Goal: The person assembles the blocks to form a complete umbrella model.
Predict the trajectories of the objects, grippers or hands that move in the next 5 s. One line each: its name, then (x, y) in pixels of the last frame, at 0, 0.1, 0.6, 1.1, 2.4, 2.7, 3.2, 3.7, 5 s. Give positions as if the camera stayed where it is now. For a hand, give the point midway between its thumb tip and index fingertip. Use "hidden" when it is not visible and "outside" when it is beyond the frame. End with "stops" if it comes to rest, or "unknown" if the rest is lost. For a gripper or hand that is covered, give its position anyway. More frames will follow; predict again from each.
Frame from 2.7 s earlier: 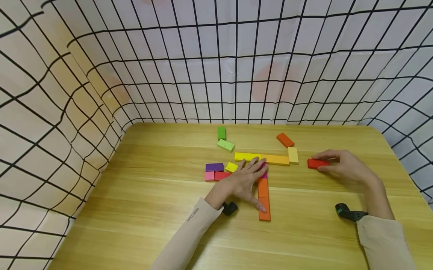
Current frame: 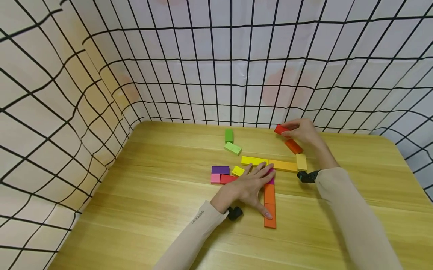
right hand: (284, 129) (283, 130) (282, 133) (282, 134) (282, 134) (288, 134) (301, 149) (300, 153) (300, 154)

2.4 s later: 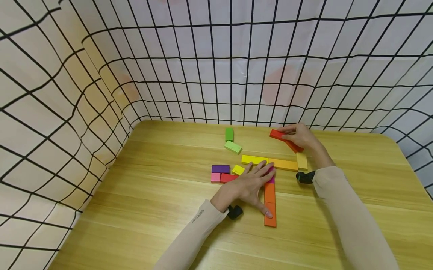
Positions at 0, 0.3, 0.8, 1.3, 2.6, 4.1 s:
green block: (229, 134) (229, 134) (229, 134) (229, 134) (229, 133) (257, 136)
right hand: (282, 133) (288, 133) (301, 148) (301, 152) stops

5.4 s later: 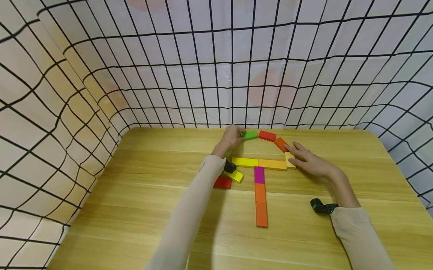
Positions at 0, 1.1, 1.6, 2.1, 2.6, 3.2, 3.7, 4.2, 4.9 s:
light green block: (224, 150) (224, 150) (224, 150) (224, 150) (224, 151) (223, 149) (228, 141) (234, 138) (235, 138)
left hand: (247, 135) (248, 133) (248, 132) (231, 138) (225, 150) (227, 149) (230, 141) (236, 138) (237, 140)

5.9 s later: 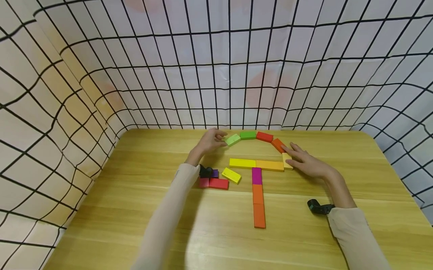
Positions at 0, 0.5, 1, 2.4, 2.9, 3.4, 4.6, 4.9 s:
short yellow block: (231, 175) (231, 175) (232, 175) (221, 164) (223, 155) stops
left hand: (230, 140) (227, 157) (236, 175) (225, 164) (226, 155) (229, 154) (231, 139) (231, 140)

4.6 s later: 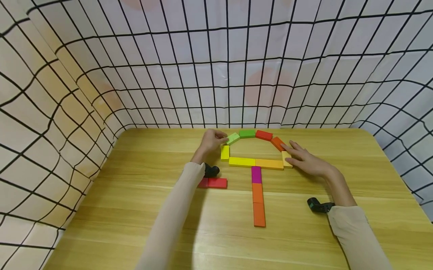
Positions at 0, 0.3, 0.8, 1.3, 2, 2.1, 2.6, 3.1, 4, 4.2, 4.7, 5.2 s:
pinkish red block: (217, 183) (217, 183) (217, 183) (217, 183) (217, 183) (217, 183) (217, 183) (217, 183) (218, 184) (219, 185) (226, 192) (233, 221)
left hand: (230, 138) (231, 139) (233, 137) (243, 131) (245, 131) (244, 130) (223, 140) (220, 178) (219, 183) (220, 184) (226, 191) (232, 219)

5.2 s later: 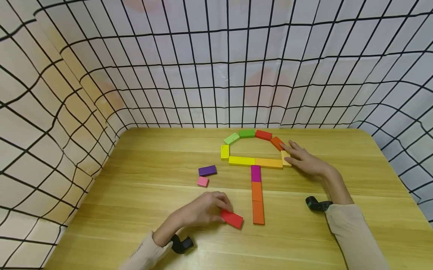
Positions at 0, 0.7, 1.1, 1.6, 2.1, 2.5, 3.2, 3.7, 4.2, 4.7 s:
pinkish red block: (232, 219) (243, 235) (244, 234) stops
left hand: (231, 217) (242, 233) (244, 237) (244, 236) (244, 236) (244, 234) (245, 237) (245, 237) (239, 223) (211, 173)

